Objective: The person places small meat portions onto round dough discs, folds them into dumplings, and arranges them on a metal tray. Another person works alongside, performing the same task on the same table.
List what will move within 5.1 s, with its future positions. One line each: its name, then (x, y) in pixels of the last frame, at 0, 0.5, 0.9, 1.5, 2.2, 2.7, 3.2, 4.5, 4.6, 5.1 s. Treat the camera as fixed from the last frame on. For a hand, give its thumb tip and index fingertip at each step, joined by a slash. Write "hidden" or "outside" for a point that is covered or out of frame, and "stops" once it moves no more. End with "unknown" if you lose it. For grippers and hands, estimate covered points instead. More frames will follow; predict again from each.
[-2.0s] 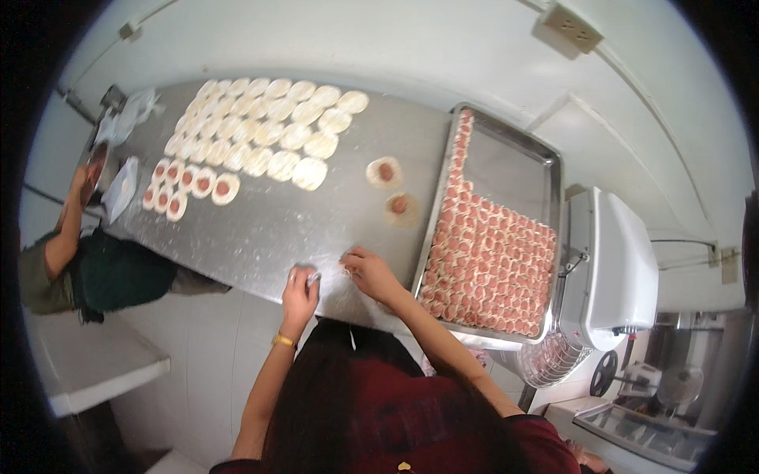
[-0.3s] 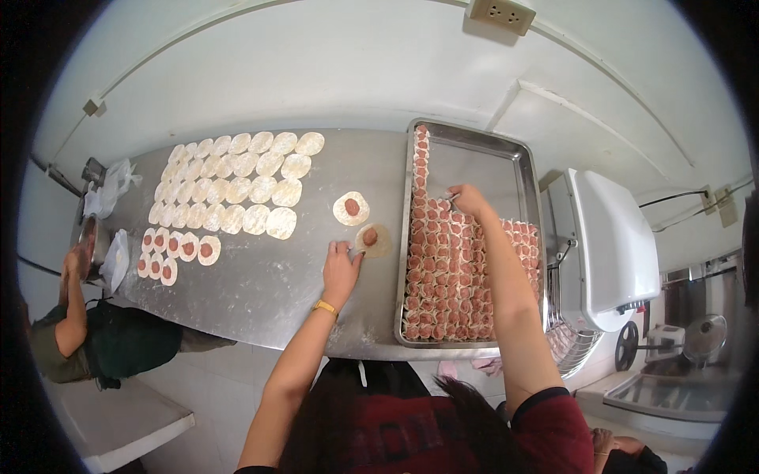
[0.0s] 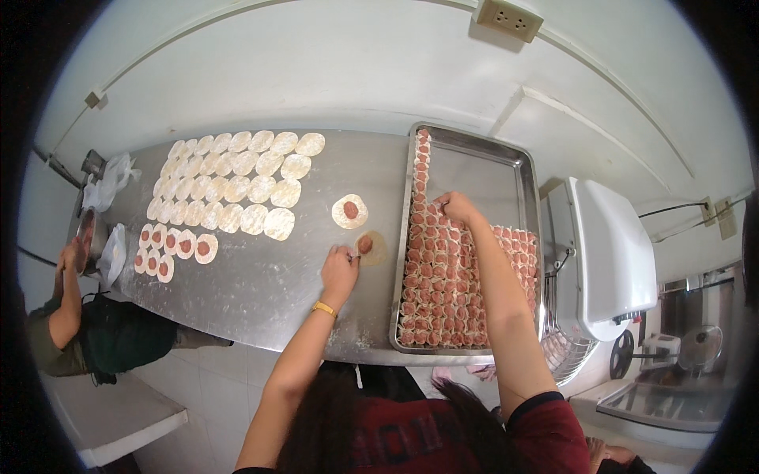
meat dumpling in dough wrapper: (369, 246) (334, 293) (316, 307) (322, 320) (317, 318) (322, 329) (325, 328) (318, 325) (317, 325) (349, 312)
left hand: (355, 259)/(349, 255) (323, 301)/(319, 298) (304, 313)/(298, 299) (309, 330)/(308, 311) (314, 329)/(308, 322) (316, 334)/(312, 330) (325, 332)/(317, 322) (317, 333)/(311, 321) (315, 333)/(309, 322) (313, 274)/(309, 267)
right hand: (446, 208)/(434, 202) (448, 195)/(439, 180) (340, 306)/(341, 293) (341, 316)/(340, 308) (331, 323)/(328, 312) (332, 329)/(325, 317) (333, 325)/(327, 317) (328, 330)/(317, 316) (327, 329)/(316, 315) (355, 315)/(347, 304)

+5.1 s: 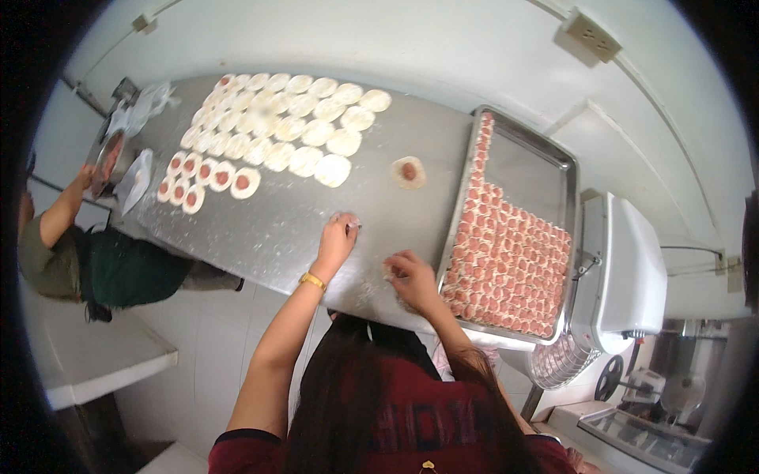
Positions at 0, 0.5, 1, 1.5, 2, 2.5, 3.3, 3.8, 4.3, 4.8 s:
meat dumpling in dough wrapper: (390, 271) (511, 192) (498, 200) (495, 195) (484, 191) (488, 193) hidden hidden hidden hidden
meat dumpling in dough wrapper: (408, 172) (403, 181) (389, 226) (390, 226) (383, 248) (371, 252) (369, 252) (372, 256) (378, 258) (385, 276)
left hand: (356, 228)/(353, 220) (389, 195)/(380, 192) (375, 244)/(367, 240) (372, 243)/(366, 238) (363, 264)/(357, 259) (350, 263)/(346, 257) (351, 260)/(351, 239) (361, 259)/(365, 246) (366, 264)/(367, 253) (379, 280)/(376, 271)
right hand: (395, 276)/(390, 262) (512, 198)/(512, 184) (500, 201)/(495, 193) (498, 199)/(489, 188) (495, 196)/(483, 186) (501, 186)/(496, 171) (382, 256)/(386, 248) (383, 262)/(383, 252) (388, 269)/(389, 252) (396, 278)/(393, 258)

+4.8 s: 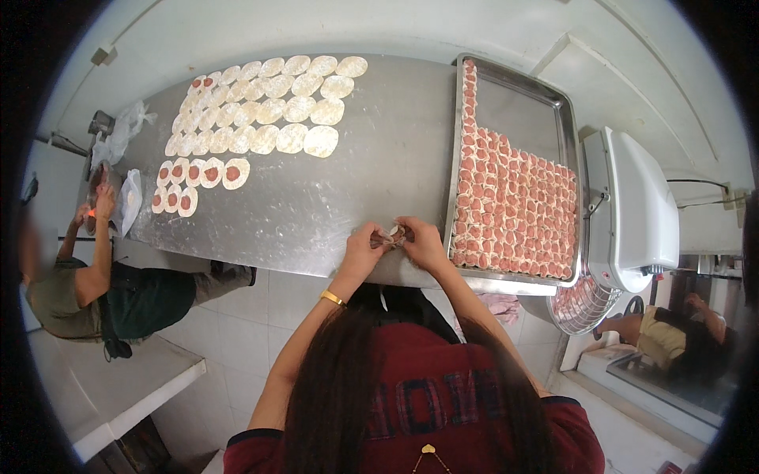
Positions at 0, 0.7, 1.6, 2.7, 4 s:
meat dumpling in dough wrapper: (393, 237) (397, 236) (402, 234) (457, 203) (498, 141)
meat dumpling in dough wrapper: (235, 173) (235, 173) (235, 173) (234, 174) (292, 221)
left hand: (387, 243)/(383, 234) (395, 243)/(386, 234) (394, 237)/(390, 225) (237, 186)/(227, 194) (290, 238)/(283, 241)
right hand: (404, 239)/(398, 218) (404, 235)/(400, 225) (415, 238)/(410, 218) (464, 210)/(462, 189) (507, 150)/(496, 140)

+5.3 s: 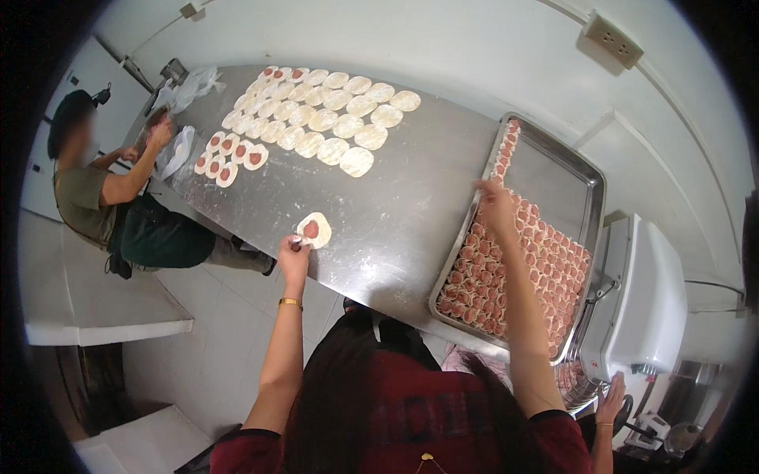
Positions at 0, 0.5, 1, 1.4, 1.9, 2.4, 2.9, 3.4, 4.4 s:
meat dumpling in dough wrapper: (312, 230) (311, 230) (335, 238) (334, 235) (348, 246) (349, 255) (348, 257) (348, 256) (354, 254)
left hand: (306, 244)/(298, 239) (313, 244)/(308, 230) (336, 250)/(340, 236) (340, 246)/(338, 241) (350, 258)/(350, 249) (356, 265)/(352, 254) (360, 269)/(361, 255) (362, 268)/(358, 256) (367, 266)/(364, 253)
right hand: (477, 203)/(475, 187) (336, 231)/(337, 223) (360, 247)/(362, 235) (359, 241)/(360, 236) (373, 255)/(376, 243) (372, 271)/(373, 252) (379, 273)/(375, 258) (374, 268)/(370, 255) (382, 267)/(376, 251)

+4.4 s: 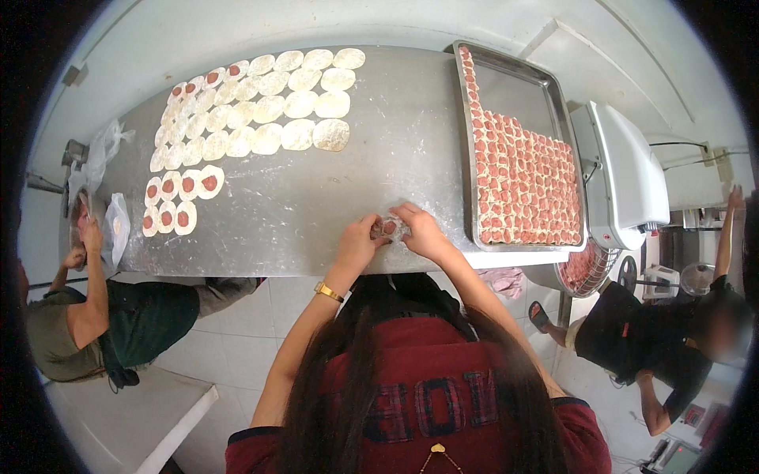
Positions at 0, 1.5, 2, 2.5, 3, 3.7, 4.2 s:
meat dumpling in dough wrapper: (390, 228) (401, 228) (461, 181) (518, 118) (507, 126) stops
meat dumpling in dough wrapper: (185, 218) (185, 218) (182, 239) (254, 268) (294, 270) (312, 267) (322, 259)
left hand: (388, 235)/(378, 225) (210, 232)/(204, 236) (173, 240)/(177, 234) (240, 281)/(241, 266) (275, 285)/(277, 269) (288, 283)/(290, 269) (297, 276)/(301, 263)
right hand: (404, 230)/(392, 217) (407, 232)/(394, 218) (463, 189)/(461, 171) (521, 125)/(518, 112) (511, 125)/(507, 119) (512, 132)/(504, 125) (512, 128)/(498, 119)

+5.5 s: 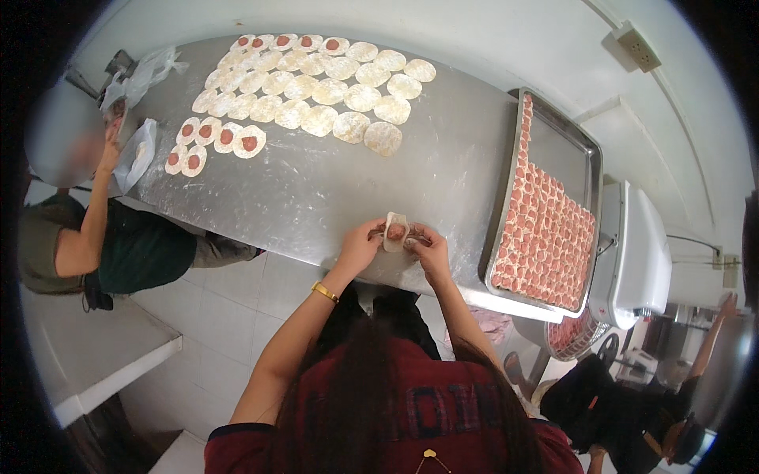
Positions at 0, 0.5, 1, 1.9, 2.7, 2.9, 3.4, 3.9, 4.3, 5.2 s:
meat dumpling in dough wrapper: (396, 232) (396, 228) (387, 244) (392, 250) (392, 246) (393, 245) (393, 246) (389, 246) (400, 251) (564, 182)
meat dumpling in dough wrapper: (249, 142) (249, 142) (249, 142) (249, 142) (249, 142) (249, 142) (249, 142) (249, 142) (249, 142) (286, 222)
left hand: (380, 233)/(385, 223) (382, 233)/(383, 222) (377, 247)/(373, 234) (390, 257)/(379, 245) (389, 253)/(381, 242) (387, 251)/(382, 237) (388, 249)/(384, 239) (387, 252)/(384, 240) (259, 175)/(248, 171) (263, 228)/(270, 217)
right hand: (409, 238)/(407, 228) (404, 242)/(406, 230) (396, 252)/(396, 236) (399, 253)/(398, 238) (401, 253)/(396, 234) (403, 255)/(398, 235) (400, 255)/(397, 236) (401, 256)/(394, 233) (405, 260)/(401, 240) (563, 186)/(564, 179)

